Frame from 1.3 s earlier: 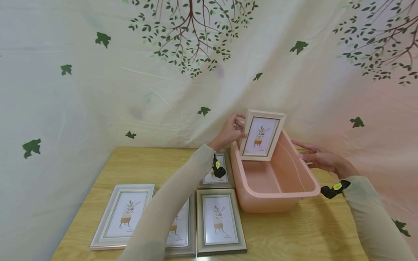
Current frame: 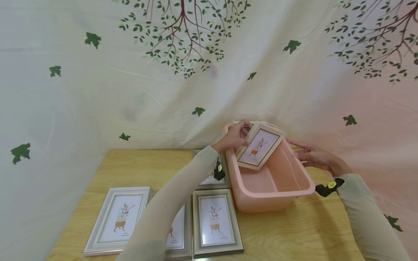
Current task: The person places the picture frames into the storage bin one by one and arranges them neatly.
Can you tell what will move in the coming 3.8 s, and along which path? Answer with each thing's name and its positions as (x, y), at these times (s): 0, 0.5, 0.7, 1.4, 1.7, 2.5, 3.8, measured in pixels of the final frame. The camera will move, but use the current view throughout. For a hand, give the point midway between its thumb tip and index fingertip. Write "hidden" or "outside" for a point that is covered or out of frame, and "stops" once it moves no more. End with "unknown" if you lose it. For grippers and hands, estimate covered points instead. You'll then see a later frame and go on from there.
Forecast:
cream picture frame: (260, 146) (256, 149) (255, 150) (250, 147) stops
left hand: (251, 136) (249, 135) (247, 133) (241, 132) (235, 128) (230, 128) (197, 147)

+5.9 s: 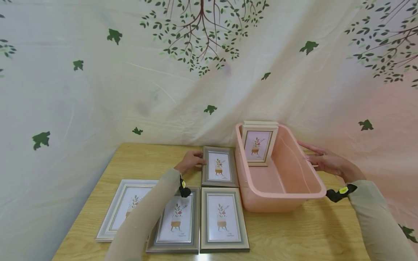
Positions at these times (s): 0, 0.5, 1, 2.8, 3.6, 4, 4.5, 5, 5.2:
silver-gray picture frame: (220, 166) (220, 165) (220, 164) (217, 158) (215, 157) (213, 157) (211, 157) (208, 147) (208, 141)
left hand: (206, 158) (206, 155) (206, 154) (203, 148) (202, 146) (198, 146) (196, 145) (191, 136) (191, 131)

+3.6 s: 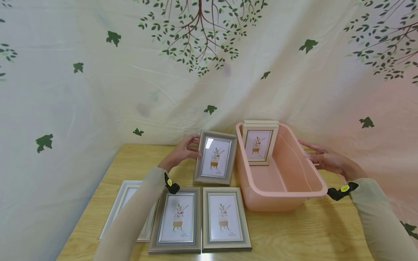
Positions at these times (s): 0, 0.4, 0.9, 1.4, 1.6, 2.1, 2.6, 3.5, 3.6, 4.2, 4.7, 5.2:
silver-gray picture frame: (216, 157) (213, 157) (211, 157) (209, 147) (208, 141) (215, 125) (229, 115) (261, 118) (262, 119) (271, 124) (275, 132) (270, 137)
left hand: (202, 146) (199, 146) (197, 145) (191, 136) (191, 131) (195, 116) (207, 106) (238, 110) (240, 111) (250, 112) (254, 121) (252, 128)

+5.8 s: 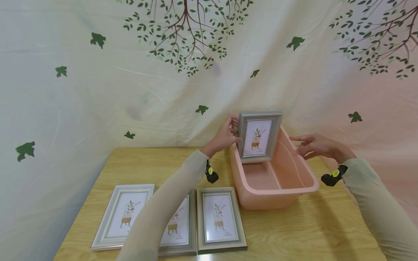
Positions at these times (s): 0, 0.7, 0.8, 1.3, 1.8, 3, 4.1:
silver-gray picture frame: (258, 137) (260, 139) (260, 140) (261, 142) (261, 144) (257, 148) (253, 148)
left hand: (242, 130) (247, 132) (248, 133) (249, 135) (251, 136) (250, 133) (240, 131)

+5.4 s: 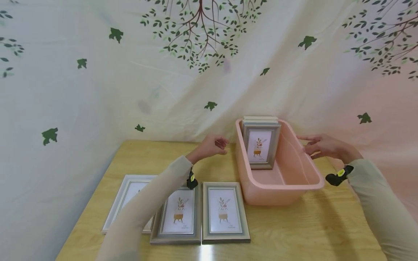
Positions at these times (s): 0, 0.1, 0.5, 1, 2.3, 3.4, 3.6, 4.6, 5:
champagne picture frame with gray inner border: (224, 211) (224, 211) (224, 211) (224, 211) (224, 203) (225, 201) (225, 200) (224, 184) (223, 178)
left hand: (229, 149) (225, 155) (216, 173) (214, 183) (213, 177) (213, 173) (215, 172) (214, 157) (214, 151)

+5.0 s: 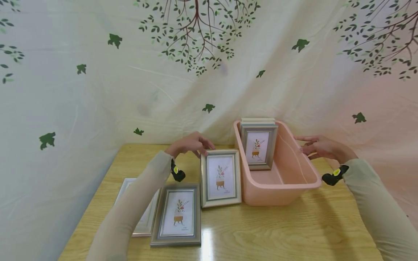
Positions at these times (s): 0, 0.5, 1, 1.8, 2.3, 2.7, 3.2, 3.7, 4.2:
champagne picture frame with gray inner border: (221, 178) (220, 171) (216, 166) (212, 151) (214, 135) (217, 130) (232, 121) (254, 114) (269, 120)
left hand: (212, 152) (211, 147) (206, 141) (198, 127) (196, 111) (199, 104) (210, 95) (228, 91) (245, 99)

